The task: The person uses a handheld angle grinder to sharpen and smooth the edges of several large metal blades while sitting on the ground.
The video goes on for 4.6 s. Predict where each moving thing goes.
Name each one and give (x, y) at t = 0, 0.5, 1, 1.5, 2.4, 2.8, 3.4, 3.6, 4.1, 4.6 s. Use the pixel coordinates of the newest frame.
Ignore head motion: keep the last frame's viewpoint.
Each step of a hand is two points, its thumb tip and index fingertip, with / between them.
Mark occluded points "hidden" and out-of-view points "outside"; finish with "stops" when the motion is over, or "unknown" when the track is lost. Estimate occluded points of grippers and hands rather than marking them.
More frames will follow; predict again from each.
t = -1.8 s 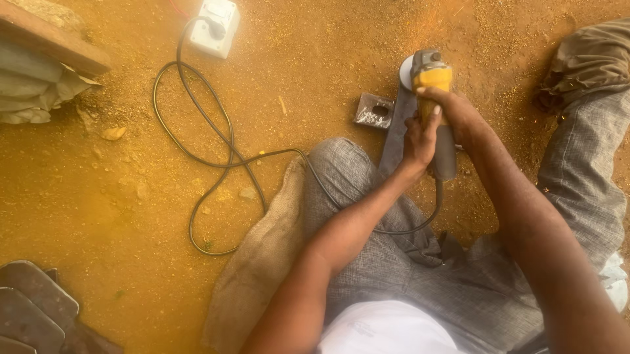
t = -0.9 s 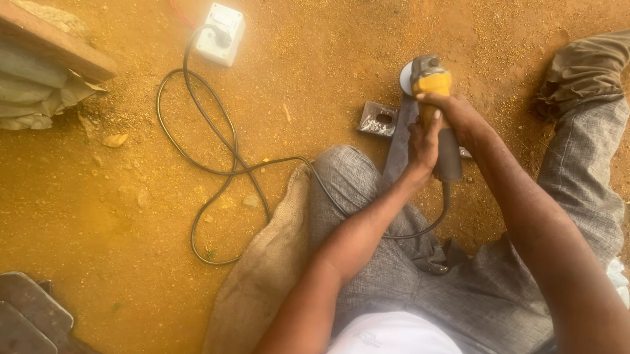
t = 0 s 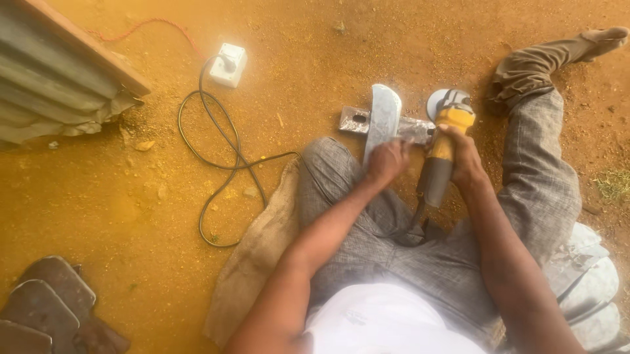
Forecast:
yellow angle grinder: (449, 133) (507, 141) (504, 142) (436, 121) (427, 104) (427, 100) (408, 109) (412, 110) (398, 132) (438, 97)
polished silver cleaver blade: (383, 122) (385, 131) (390, 133) (379, 117) stops
left hand: (409, 142)/(401, 145) (370, 166)/(361, 164) (367, 160)/(364, 163) (427, 132)/(424, 137) (426, 117)/(419, 135) (424, 113)/(418, 124) (409, 117)/(411, 125) (409, 125)/(410, 134) (398, 145)/(402, 145) (432, 113)/(427, 127)
right hand: (444, 130)/(439, 131) (507, 135)/(497, 124) (502, 138)/(490, 128) (431, 117)/(427, 121) (418, 97)/(421, 105) (415, 94)/(419, 99) (397, 111)/(402, 114) (401, 116)/(405, 119) (386, 139)/(391, 138) (427, 93)/(428, 99)

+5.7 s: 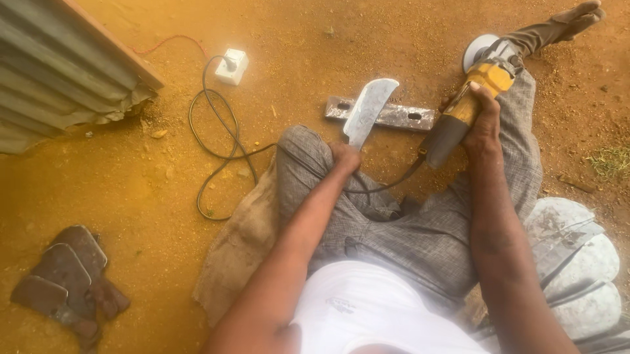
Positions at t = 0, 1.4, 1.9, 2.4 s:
yellow angle grinder: (476, 93) (428, 100) stops
polished silver cleaver blade: (367, 111) (392, 67) stops
left hand: (363, 154)/(352, 157) (380, 45)/(382, 47) unknown
right hand: (471, 86)/(467, 81) (422, 93)/(418, 92) stops

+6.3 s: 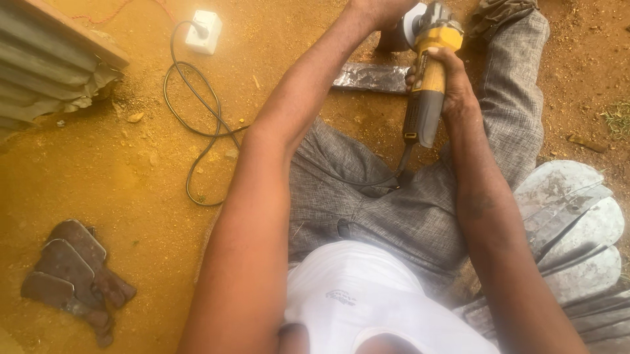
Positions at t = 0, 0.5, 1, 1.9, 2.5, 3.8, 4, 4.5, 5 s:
yellow angle grinder: (433, 63) (435, 56) (434, 61) (404, 77) (387, 95) (366, 83) (362, 89) (388, 71) (423, 100)
polished silver cleaver blade: (391, 39) hidden hidden (374, 66) (357, 70) (339, 62) (347, 52) (339, 62) (166, 127)
right hand: (429, 50)/(420, 48) (424, 51)/(429, 46) (419, 59)/(431, 55) (389, 74)/(395, 66) (376, 94)/(384, 91) (353, 85)/(356, 79) (350, 92)/(352, 80) (377, 71)/(378, 63) (412, 85)/(405, 87)

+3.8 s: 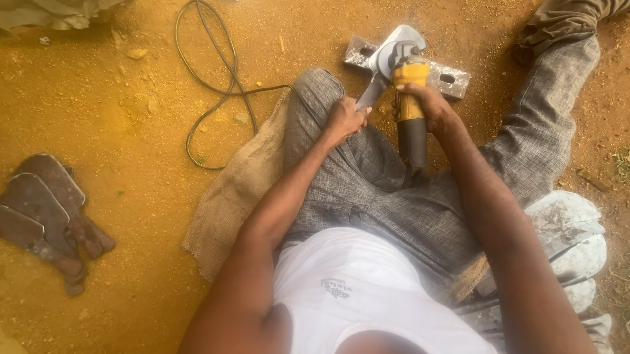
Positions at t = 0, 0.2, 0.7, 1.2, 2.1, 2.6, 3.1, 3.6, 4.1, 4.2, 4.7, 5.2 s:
yellow angle grinder: (411, 93) (406, 98) (438, 86) (466, 123) (508, 133) (536, 139) (500, 92) (514, 78) (494, 90) (492, 84) (527, 134) (541, 142)
polished silver cleaver blade: (385, 65) (395, 57) (387, 65) (207, 92) outside hidden hidden hidden hidden hidden hidden hidden
dark unpolished cleaver blade: hidden hidden hidden hidden hidden hidden outside (616, 305) outside outside outside (460, 56)
left hand: (367, 110)/(362, 120) (369, 110)/(361, 120) (365, 109)/(365, 116) (224, 185)/(235, 186) outside (516, 212)/(493, 209) (595, 321)/(575, 292) (547, 329)/(535, 298) (581, 268)/(584, 247) (588, 253)/(601, 234) (616, 207)/outside (401, 82)/(389, 83)
right hand: (399, 92)/(399, 86) (396, 99)/(396, 86) (429, 84)/(428, 76) (460, 106)/(450, 106) (347, 131)/(344, 131) (453, 108)/(446, 107) (463, 208)/(457, 204) (473, 228)/(466, 223) (472, 223)/(465, 219) (475, 220)/(467, 215) (511, 167)/(499, 160) (547, 134)/(529, 124)

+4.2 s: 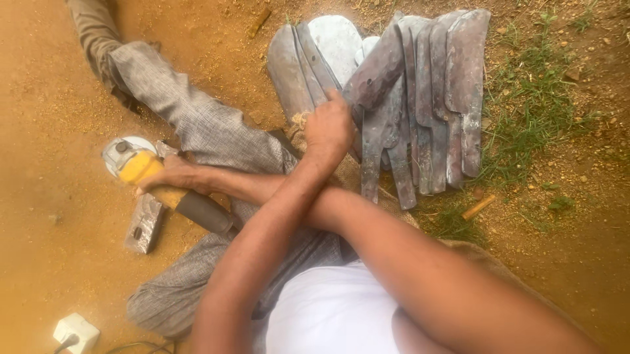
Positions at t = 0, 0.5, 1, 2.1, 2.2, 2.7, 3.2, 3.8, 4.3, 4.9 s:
yellow angle grinder: (154, 179) (213, 149) (212, 152) (202, 149) (199, 147) (205, 148) (201, 152) (201, 163) (191, 194) (189, 208)
dark unpolished cleaver blade: (375, 75) (289, 71) (139, 181) (190, 177) (188, 176) (189, 175) (191, 175) (191, 180) (190, 183) (194, 175)
left hand: (341, 118)/(327, 100) (234, 160)/(213, 146) (153, 227)/(155, 233) (186, 214)/(181, 225) (188, 214)/(182, 226) (186, 215)/(181, 227) (183, 215)/(181, 224) (187, 217)/(183, 227) (176, 219)/(185, 222) (182, 215)/(184, 220)
right hand: (293, 197)/(295, 193) (238, 170)/(240, 166) (195, 157)/(203, 148) (182, 155)/(199, 147) (181, 152)/(197, 145) (185, 153)/(200, 144) (181, 161)/(198, 151) (182, 173)/(197, 163) (175, 204)/(188, 190) (172, 220)/(182, 202)

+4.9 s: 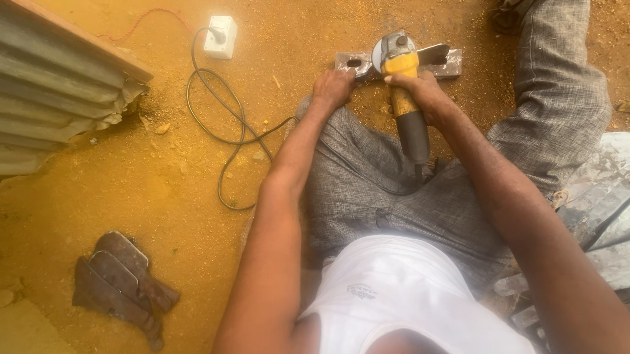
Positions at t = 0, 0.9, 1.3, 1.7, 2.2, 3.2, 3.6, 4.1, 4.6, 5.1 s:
yellow angle grinder: (403, 87) (402, 84) (466, 61) (457, 61) (462, 65) (442, 72) (413, 82) (451, 67) (469, 58) (475, 58)
right hand: (388, 82)/(396, 76) (392, 77)/(397, 73) (459, 45)/(454, 53) (451, 47)/(449, 53) (457, 48)/(454, 56) (433, 62)/(438, 65) (399, 77)/(407, 73) (441, 57)/(444, 62) (465, 39)/(455, 49) (481, 37)/(462, 51)

